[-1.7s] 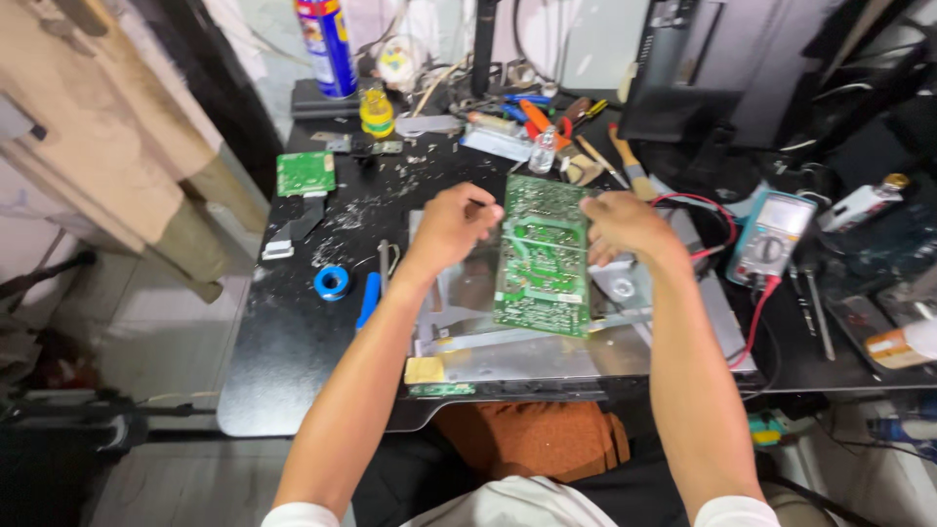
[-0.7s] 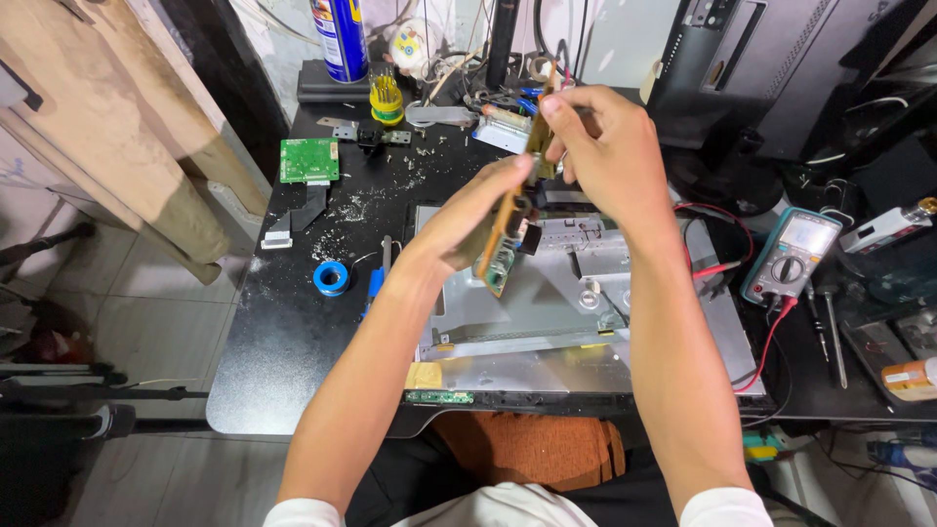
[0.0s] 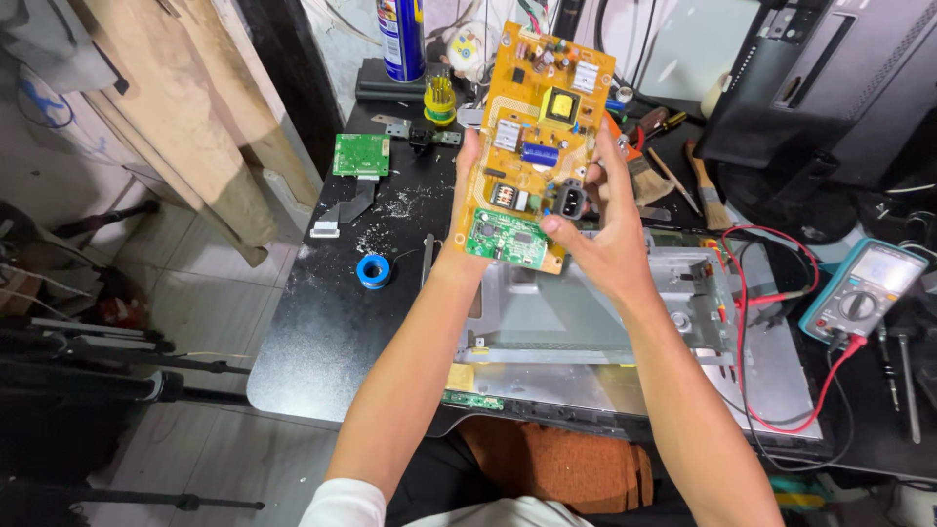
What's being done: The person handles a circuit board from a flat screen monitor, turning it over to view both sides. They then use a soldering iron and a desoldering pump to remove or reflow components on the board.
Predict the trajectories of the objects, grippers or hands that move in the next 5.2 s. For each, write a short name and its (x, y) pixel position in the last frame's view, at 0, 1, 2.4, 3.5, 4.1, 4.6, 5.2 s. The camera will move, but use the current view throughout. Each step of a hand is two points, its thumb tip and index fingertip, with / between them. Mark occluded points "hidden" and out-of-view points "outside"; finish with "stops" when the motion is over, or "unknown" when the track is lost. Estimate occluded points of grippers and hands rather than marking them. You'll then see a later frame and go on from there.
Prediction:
left hand: (465, 126)/(540, 114) (474, 136)/(541, 126) (492, 149)/(550, 136) (495, 148)/(550, 137) (495, 150)/(549, 141) (454, 132)/(552, 128) (456, 132)/(559, 127)
right hand: (540, 221)/(600, 125) (520, 245)/(605, 128) (525, 233)/(594, 136) (518, 247)/(588, 138) (517, 259)/(585, 143) (645, 166)/(618, 166) (671, 164)/(673, 158)

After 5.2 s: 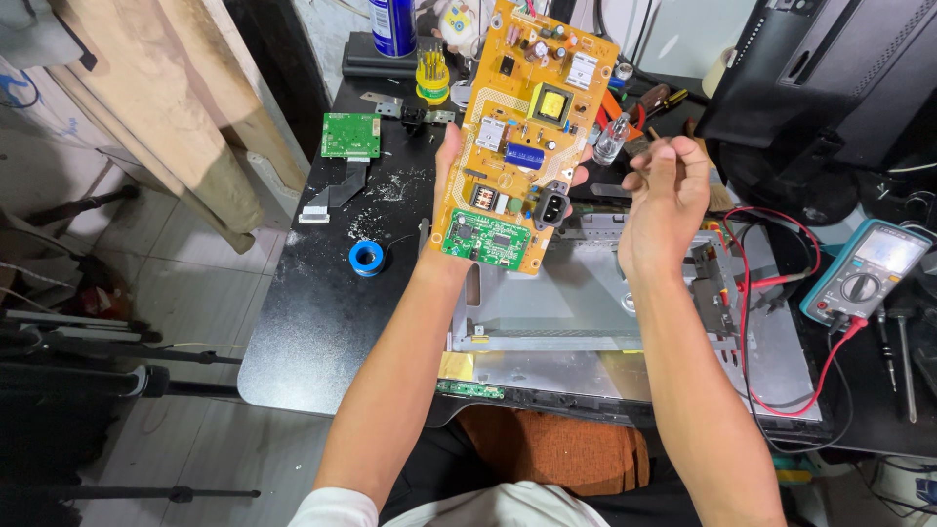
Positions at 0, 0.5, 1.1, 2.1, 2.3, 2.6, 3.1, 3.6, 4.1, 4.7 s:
large green and orange circuit board: (527, 141) (532, 146) (515, 140) (548, 159) (554, 161) (575, 168) (597, 206) (592, 254) (594, 268) (579, 280)
left hand: (444, 117)/(553, 111) (476, 133)/(541, 127) (435, 119)/(542, 112) (503, 140)/(567, 143) (525, 150)/(558, 135) (566, 181)/(530, 140) (546, 187)/(553, 164) (545, 221)/(546, 209) (544, 229)/(531, 213) (526, 180)/(535, 171)
right hand: (668, 149)/(669, 143) (627, 153)/(617, 159) (596, 170)/(593, 153) (588, 173)/(581, 152) (593, 172)/(587, 140) (622, 166)/(600, 130) (640, 159)/(616, 158) (623, 221)/(620, 224) (631, 227)/(628, 233) (693, 216)/(687, 217)

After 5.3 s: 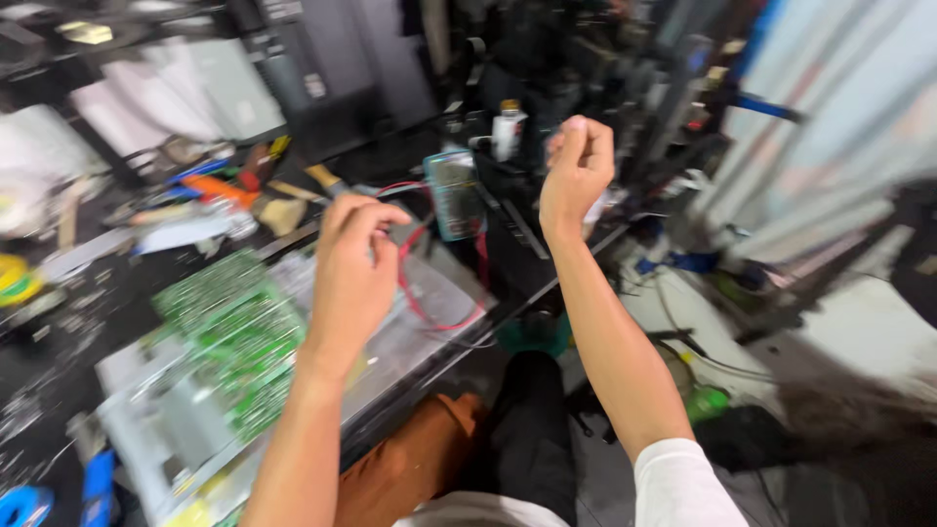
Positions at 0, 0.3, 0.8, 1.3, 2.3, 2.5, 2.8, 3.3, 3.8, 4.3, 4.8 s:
blue-handled soldering iron: (754, 102) (754, 102) (691, 68) outside outside outside outside outside outside outside outside
blue spool of solder wire: (21, 508) (21, 508) (21, 508) (21, 508) (21, 508) (21, 508) (21, 508) outside outside outside outside
left hand: (379, 233)/(394, 220) (530, 217)/(552, 202) (539, 233)/(543, 213) (487, 212)/(482, 198) outside outside outside outside outside (95, 411)/(100, 400) (97, 395)/(75, 394)
right hand: (568, 122)/(560, 126) (645, 111)/(637, 118) (629, 112)/(630, 108) (625, 77)/(631, 79) (157, 313)/(158, 296) (165, 316)/(164, 307) (198, 293)/(198, 292) (197, 294)/(199, 292) (219, 298)/(214, 301) (136, 361)/(146, 338) (109, 388)/(128, 368)

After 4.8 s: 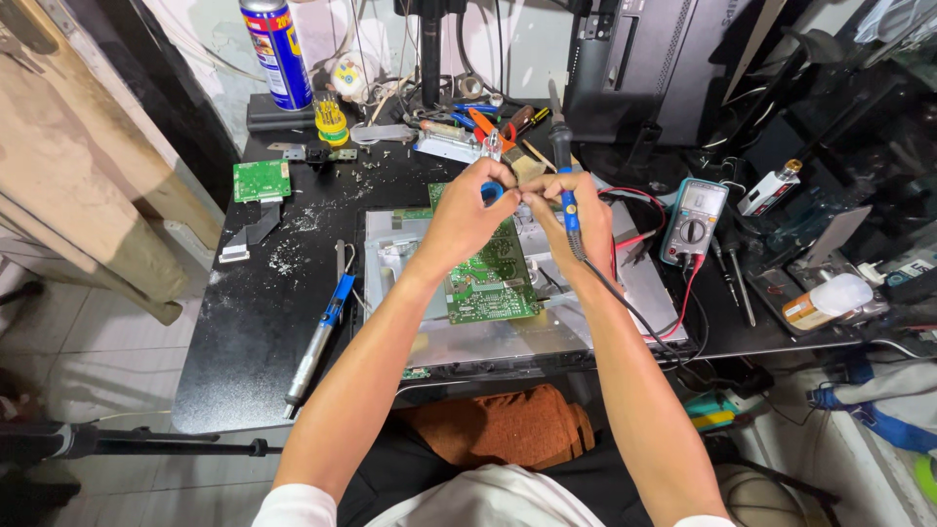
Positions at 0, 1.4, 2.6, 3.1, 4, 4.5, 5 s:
blue-handled soldering iron: (565, 183) (619, 196) (597, 238) (592, 238) stops
blue spool of solder wire: (492, 192) (436, 229) (447, 249) stops
left hand: (519, 195)/(507, 184) (458, 232)/(465, 224) (472, 258)/(479, 239) (472, 262)/(479, 243) unknown
right hand: (530, 197)/(555, 193) (654, 199)/(625, 175) (598, 222)/(609, 224) stops

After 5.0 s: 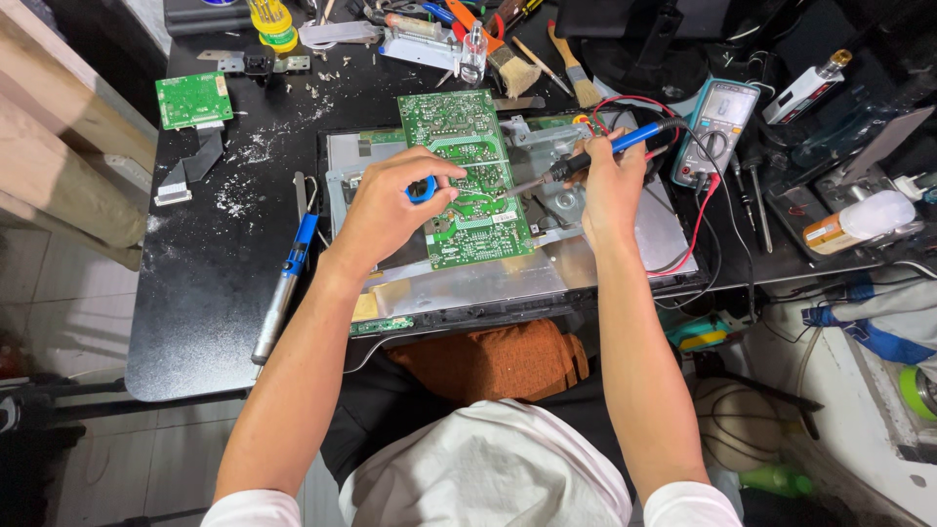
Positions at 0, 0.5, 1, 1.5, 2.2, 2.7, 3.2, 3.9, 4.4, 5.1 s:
blue spool of solder wire: (422, 189) (417, 186) (412, 185) (414, 190) (412, 191) (418, 197) (422, 199) (426, 197) (434, 199) (437, 201)
left hand: (454, 197)/(461, 174) (451, 194)/(456, 171) (445, 194)/(452, 172) (448, 197)/(455, 176) (448, 201)/(457, 179) (450, 209)/(460, 188) (451, 210)/(462, 189) (461, 206)/(466, 186) (466, 208)/(469, 190) (470, 210)/(473, 192)

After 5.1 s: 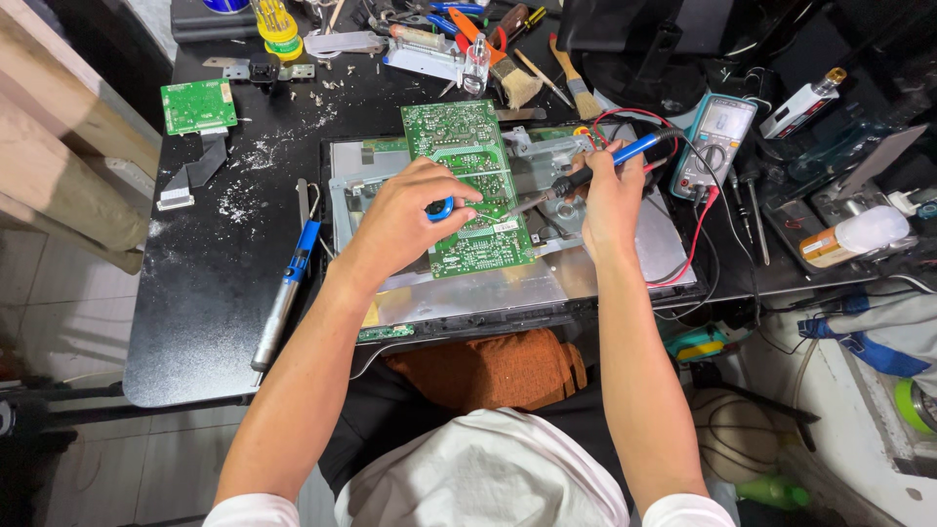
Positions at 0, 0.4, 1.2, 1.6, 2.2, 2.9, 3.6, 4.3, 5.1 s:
blue-handled soldering iron: (590, 171) (597, 168) (583, 127) (575, 128) (581, 141) (580, 160) (576, 165) (580, 164) (594, 165)
blue spool of solder wire: (441, 208) (418, 192) (253, 217) (242, 238) (247, 236) stops
blue and silver desoldering pump: (288, 288) (288, 288) (288, 288) (288, 288) (273, 243) (413, 98) (413, 118) (409, 132) (390, 165)
left hand: (473, 217)/(476, 199) (458, 197)/(459, 182) (271, 230)/(254, 191) (264, 249)/(237, 211) (296, 236)/(279, 234) (403, 81)/(414, 55) (399, 102)/(418, 90) (392, 116)/(405, 98) (385, 155)/(377, 139)
right hand: (595, 153)/(604, 152) (597, 151)/(606, 154) (595, 113)/(618, 101) (585, 116)/(630, 102) (593, 127)/(633, 105) (588, 151)/(648, 133) (584, 144)/(650, 126) (584, 146)/(651, 126) (595, 148)/(655, 138)

